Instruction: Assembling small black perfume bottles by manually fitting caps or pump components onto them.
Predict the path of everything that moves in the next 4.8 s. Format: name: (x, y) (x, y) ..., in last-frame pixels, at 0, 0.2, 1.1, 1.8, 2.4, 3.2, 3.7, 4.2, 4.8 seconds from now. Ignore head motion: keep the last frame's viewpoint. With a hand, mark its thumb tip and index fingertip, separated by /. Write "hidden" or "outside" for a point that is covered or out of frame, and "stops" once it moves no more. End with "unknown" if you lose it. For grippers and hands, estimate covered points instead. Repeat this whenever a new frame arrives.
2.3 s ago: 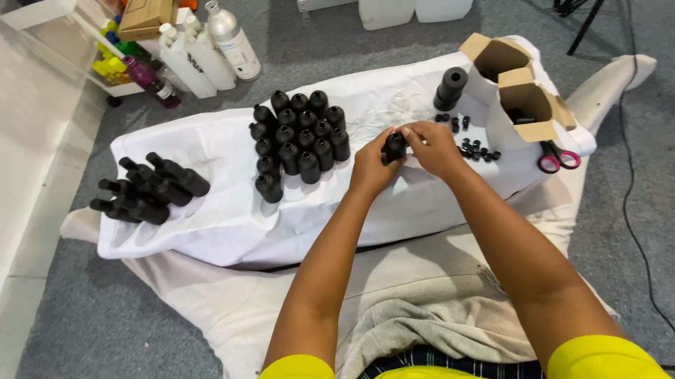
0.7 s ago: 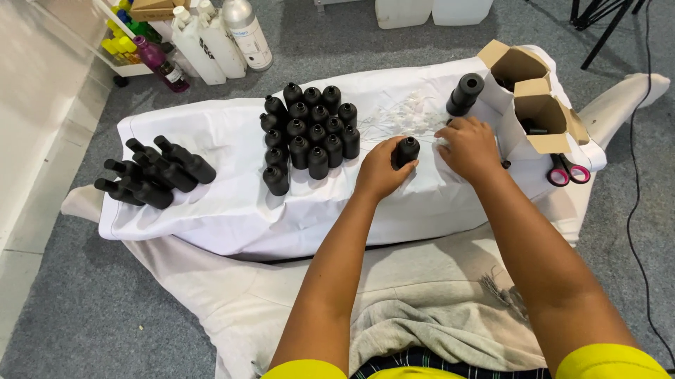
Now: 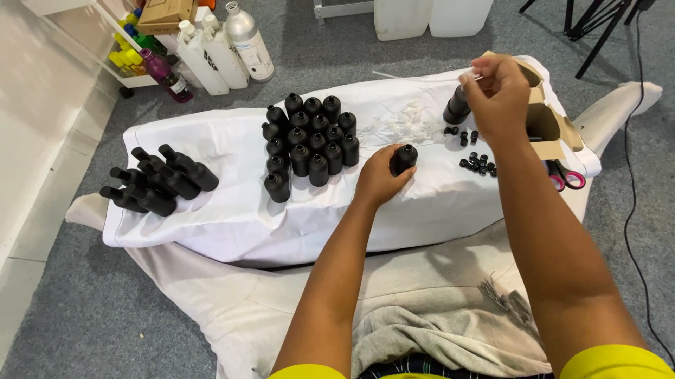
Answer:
white spray pump with dip tube: (465, 78) (477, 72) (498, 82) (468, 75) (439, 97) (430, 103) (426, 106) (417, 108) (415, 113)
left hand: (413, 169)/(404, 146) (414, 170)/(403, 143) (411, 131)/(388, 98) (425, 122)/(426, 123) (415, 134)/(416, 137) (414, 159)/(408, 138) stops
right hand: (465, 76)/(472, 69) (478, 67)/(483, 67) (499, 79)/(506, 72) (468, 74)/(473, 66) (440, 98)/(440, 92) (433, 106)/(431, 97) (429, 109)/(427, 98) (424, 111)/(417, 100) (418, 115)/(412, 105)

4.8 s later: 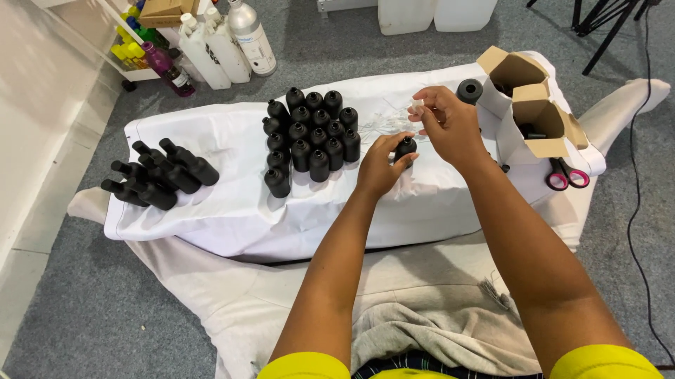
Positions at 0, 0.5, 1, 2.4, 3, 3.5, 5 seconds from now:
white spray pump with dip tube: (417, 108) (416, 111) (413, 117) (410, 127) (412, 129) stops
right hand: (420, 111)/(414, 100) (418, 115)/(411, 103) (414, 119)/(408, 109) (414, 128)/(407, 119) (417, 129)/(408, 116) (419, 125)/(415, 116) (417, 136)/(414, 127)

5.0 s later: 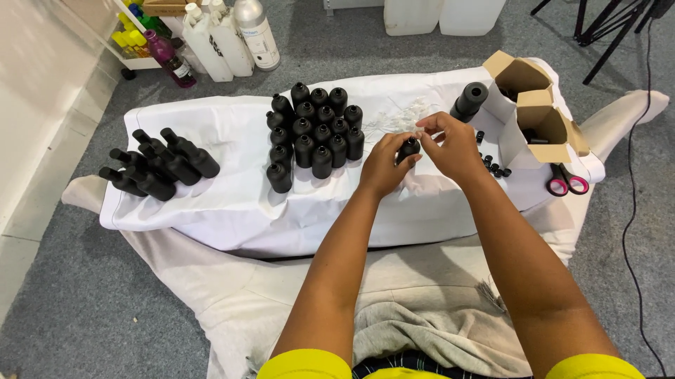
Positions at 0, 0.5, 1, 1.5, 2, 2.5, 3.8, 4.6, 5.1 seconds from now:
right hand: (421, 136)/(419, 127) (418, 141)/(414, 132) (417, 137)/(414, 131) (417, 137)/(412, 131) (417, 138)/(412, 135) (416, 140)/(413, 136) (413, 141)/(414, 136) (425, 122)/(417, 128) (414, 141)/(412, 134)

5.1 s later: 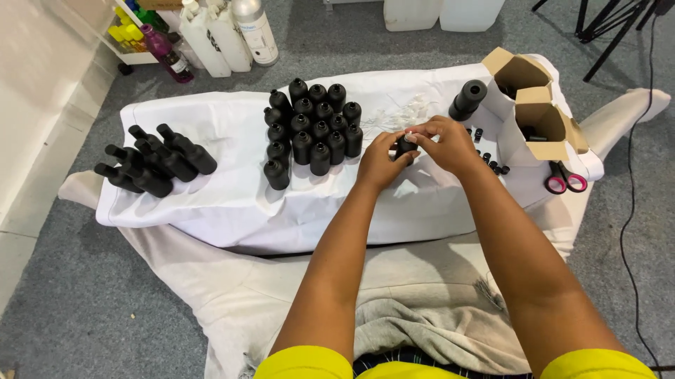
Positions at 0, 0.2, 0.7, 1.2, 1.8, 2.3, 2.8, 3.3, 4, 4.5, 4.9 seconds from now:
right hand: (412, 138)/(411, 131) (414, 138)/(412, 131) (413, 139)/(411, 133) (410, 140)/(412, 133) (441, 141)/(433, 134) (419, 141)/(412, 130) (413, 141)/(415, 135) (410, 140)/(414, 140) (416, 141)/(412, 133) (417, 142)/(414, 135) (457, 115)/(458, 113)

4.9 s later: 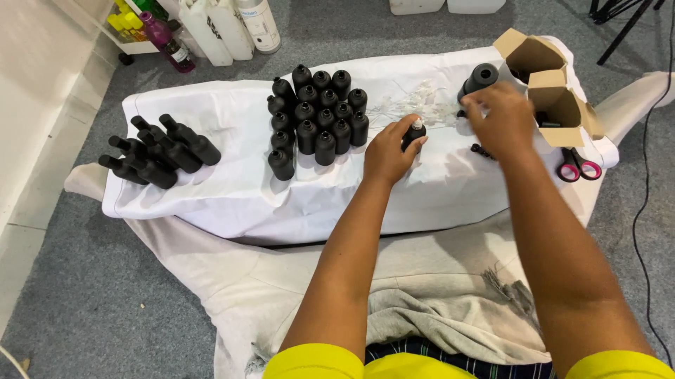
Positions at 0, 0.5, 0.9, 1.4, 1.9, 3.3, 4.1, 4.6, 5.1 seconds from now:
small black cap piece: hidden hidden hidden hidden hidden hidden hidden (525, 65) (535, 51)
right hand: (467, 101)/(468, 99) (548, 54)/(542, 55) (549, 47)/(533, 51) (513, 74)/(521, 75) (521, 80)/(522, 84) (523, 84)/(513, 85) (518, 85)/(517, 84) (525, 77)/(517, 75) (533, 59)/(532, 51)

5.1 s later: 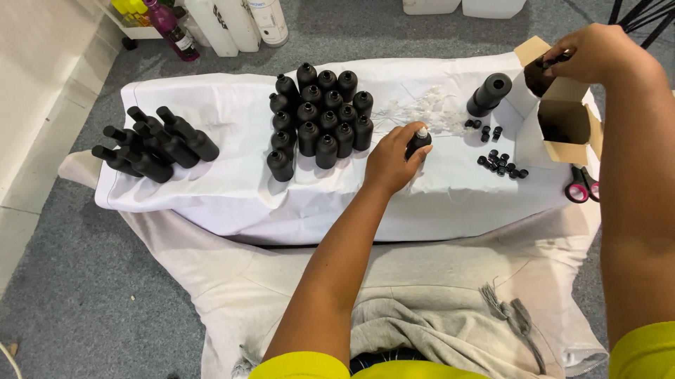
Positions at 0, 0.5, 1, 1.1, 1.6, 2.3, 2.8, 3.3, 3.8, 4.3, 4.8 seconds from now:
small black cap piece: (551, 61) (559, 57) (569, 53) (567, 60) (568, 67) (553, 75) (560, 66) (567, 56) (572, 43) (567, 56) hidden
left hand: (426, 148)/(423, 130) (425, 148)/(422, 129) (426, 148)/(423, 130) (427, 148)/(424, 131) (427, 147)/(424, 131) (425, 148)/(422, 130) (425, 148)/(422, 130) (425, 148)/(421, 131) (426, 147)/(423, 129) (444, 140)/(426, 104) (547, 80)/(536, 36)
right hand: (548, 69)/(548, 61) (579, 57)/(559, 58) (595, 56)/(567, 58) (590, 65)/(566, 66) (571, 67)/(572, 71) (566, 74)/(578, 78) (558, 72)/(574, 71) (576, 69)/(574, 56) (583, 52)/(573, 42) (567, 46)/(574, 61) (566, 49)/(577, 50)

